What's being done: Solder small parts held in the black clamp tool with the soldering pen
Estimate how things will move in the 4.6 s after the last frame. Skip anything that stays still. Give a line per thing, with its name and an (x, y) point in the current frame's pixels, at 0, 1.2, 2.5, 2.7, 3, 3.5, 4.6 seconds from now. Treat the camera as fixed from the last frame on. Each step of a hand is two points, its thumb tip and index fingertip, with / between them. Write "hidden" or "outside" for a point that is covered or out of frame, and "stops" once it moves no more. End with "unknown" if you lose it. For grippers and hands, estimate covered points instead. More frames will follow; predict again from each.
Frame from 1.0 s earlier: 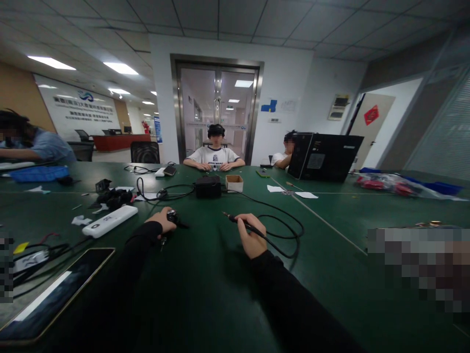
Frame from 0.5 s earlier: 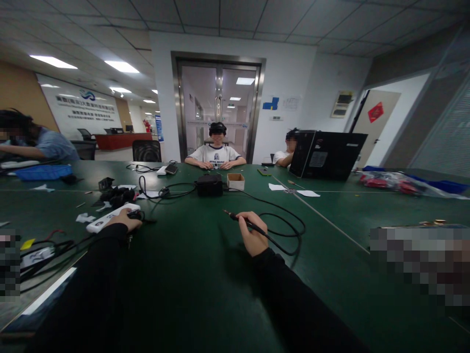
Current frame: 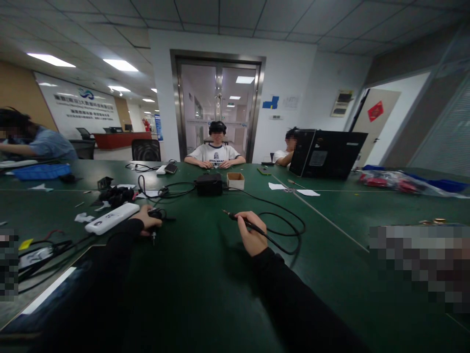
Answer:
black clamp tool: (155, 220) (220, 232) stops
left hand: (161, 222)/(153, 209) (216, 211)/(219, 212) (216, 214)/(217, 209) stops

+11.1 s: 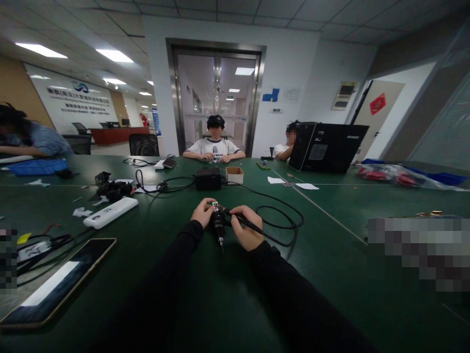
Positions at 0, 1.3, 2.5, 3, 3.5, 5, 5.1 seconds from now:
right hand: (235, 216)/(231, 216) (235, 216)/(231, 217) (237, 216)/(233, 217) (236, 216)/(232, 217) (237, 215)/(233, 217) (241, 210)/(236, 208) (241, 210)/(235, 208)

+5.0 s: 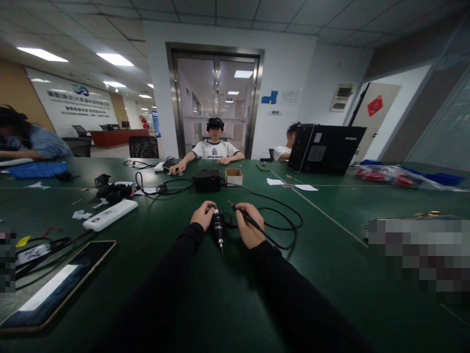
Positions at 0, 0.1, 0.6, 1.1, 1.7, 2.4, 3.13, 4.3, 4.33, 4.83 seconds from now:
black clamp tool: (218, 227) (218, 227) (218, 228) (218, 228) (218, 228) (218, 228) (218, 227) (140, 215) (138, 216) (130, 216)
left hand: (213, 209)/(215, 207) (212, 209)/(215, 208) (213, 209)/(216, 210) (213, 210)/(215, 210) (213, 209)/(215, 211) (213, 209)/(216, 212) (216, 206)/(210, 206) (147, 218)/(139, 206) (145, 218)/(135, 206) (137, 219)/(122, 209)

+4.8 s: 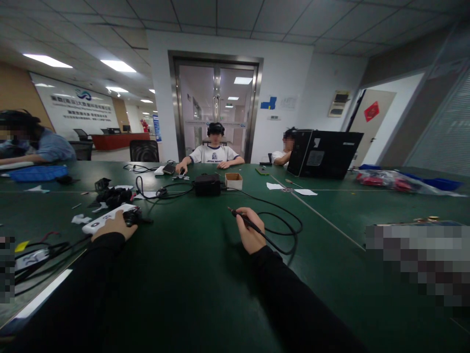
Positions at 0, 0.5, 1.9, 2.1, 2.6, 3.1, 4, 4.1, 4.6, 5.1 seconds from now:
black clamp tool: (129, 221) (144, 221) (216, 234) stops
left hand: (137, 223)/(122, 213) (154, 224)/(143, 211) (215, 211)/(206, 211) (210, 207)/(208, 214) (212, 212)/(214, 215) unknown
right hand: (240, 216)/(236, 214) (240, 216)/(236, 214) (239, 216)/(235, 214) (239, 216)/(235, 214) (237, 218)/(232, 216) (236, 218)/(231, 218) (232, 221)/(228, 223) stops

